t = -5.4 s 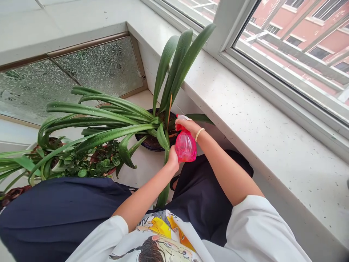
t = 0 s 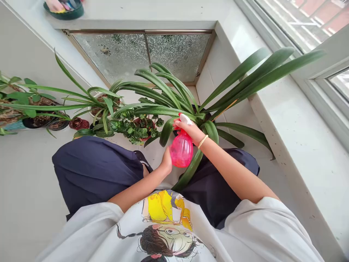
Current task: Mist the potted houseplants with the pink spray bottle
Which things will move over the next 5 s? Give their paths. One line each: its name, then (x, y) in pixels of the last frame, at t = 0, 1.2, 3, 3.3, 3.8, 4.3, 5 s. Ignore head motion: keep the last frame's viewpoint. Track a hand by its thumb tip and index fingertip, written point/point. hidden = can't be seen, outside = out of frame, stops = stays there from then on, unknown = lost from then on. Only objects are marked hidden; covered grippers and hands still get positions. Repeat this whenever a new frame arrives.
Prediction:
pink spray bottle: (182, 146) (146, 157) (143, 154) (145, 161) (133, 168) (132, 169) (139, 158)
right hand: (173, 120)/(175, 119) (133, 141)/(138, 138) (135, 151)/(139, 144) (139, 162)/(144, 155) (131, 177)/(140, 151) (129, 177)/(135, 160) (138, 168)/(143, 153)

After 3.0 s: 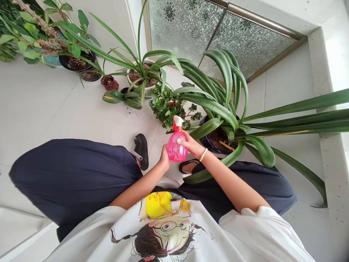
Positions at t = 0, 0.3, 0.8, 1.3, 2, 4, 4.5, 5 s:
pink spray bottle: (177, 143) (177, 151) (172, 154) (170, 155) (170, 145) (163, 146) stops
left hand: (168, 142)/(174, 146) (177, 137)/(172, 132) (174, 141)/(172, 133) (178, 132)/(174, 131) (174, 129)/(174, 133) unknown
right hand: (177, 138)/(176, 131) (171, 150)/(175, 143) (172, 164)/(181, 139) (169, 164)/(171, 147) (168, 155)/(173, 141) (161, 154)/(165, 143) stops

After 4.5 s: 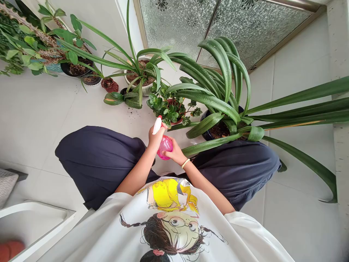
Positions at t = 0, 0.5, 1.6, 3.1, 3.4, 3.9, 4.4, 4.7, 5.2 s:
pink spray bottle: (164, 143) (163, 145) (159, 145) (156, 142) (155, 141) (157, 141) (157, 146) stops
left hand: (164, 128)/(165, 127) (164, 130)/(165, 127) (159, 130)/(158, 128) (152, 127)/(150, 125) (152, 126)/(151, 125) (155, 127)/(155, 124) (156, 131)/(155, 129) stops
right hand: (162, 154)/(165, 138) (161, 155)/(164, 140) (158, 156)/(160, 140) (154, 150)/(158, 135) (153, 150)/(158, 134) (154, 151)/(160, 135) (154, 152)/(160, 140) stops

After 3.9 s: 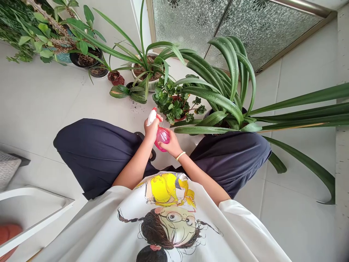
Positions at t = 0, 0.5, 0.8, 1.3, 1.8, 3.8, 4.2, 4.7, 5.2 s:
pink spray bottle: (161, 135) (160, 140) (160, 140) (160, 138) (160, 139) (164, 146) (163, 146) (163, 146) (166, 146)
left hand: (159, 120)/(159, 118) (161, 125)/(160, 123) (160, 124)/(159, 123) (161, 124)/(161, 122) (162, 125)/(162, 123) (169, 132)/(169, 130) (167, 132)/(168, 130) (168, 132)/(168, 130) (171, 132)/(171, 130)
right hand: (157, 144)/(164, 129) (157, 145)/(163, 135) (157, 145)/(163, 135) (157, 145)/(163, 134) (157, 146)/(162, 134) (157, 151)/(166, 143) (156, 152)/(166, 144) (157, 151)/(166, 143) (160, 150)/(168, 143)

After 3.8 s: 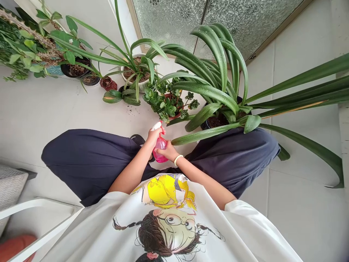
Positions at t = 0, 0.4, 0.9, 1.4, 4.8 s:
pink spray bottle: (160, 146) (159, 145) (159, 145) (162, 145) (172, 137)
left hand: (163, 130)/(163, 129) (161, 131)/(162, 129) (162, 131)/(163, 129) (165, 131)/(166, 129) (175, 124)/(176, 121)
right hand: (154, 151)/(163, 142) (153, 152)/(163, 143) (154, 151)/(163, 142) (156, 150)/(165, 141) (168, 142)/(172, 134)

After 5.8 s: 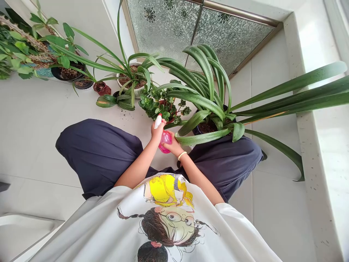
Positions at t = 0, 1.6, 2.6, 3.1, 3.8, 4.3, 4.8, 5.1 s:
pink spray bottle: (165, 138) (162, 144) (160, 142) (159, 144) (149, 133) (146, 134) (159, 150) (162, 152)
right hand: (162, 144)/(166, 132) (159, 147)/(164, 137) (157, 146)/(163, 135) (156, 147)/(161, 137) (152, 143)/(157, 129) (157, 144)/(158, 138) (166, 151)/(164, 150) (168, 154)/(167, 153)

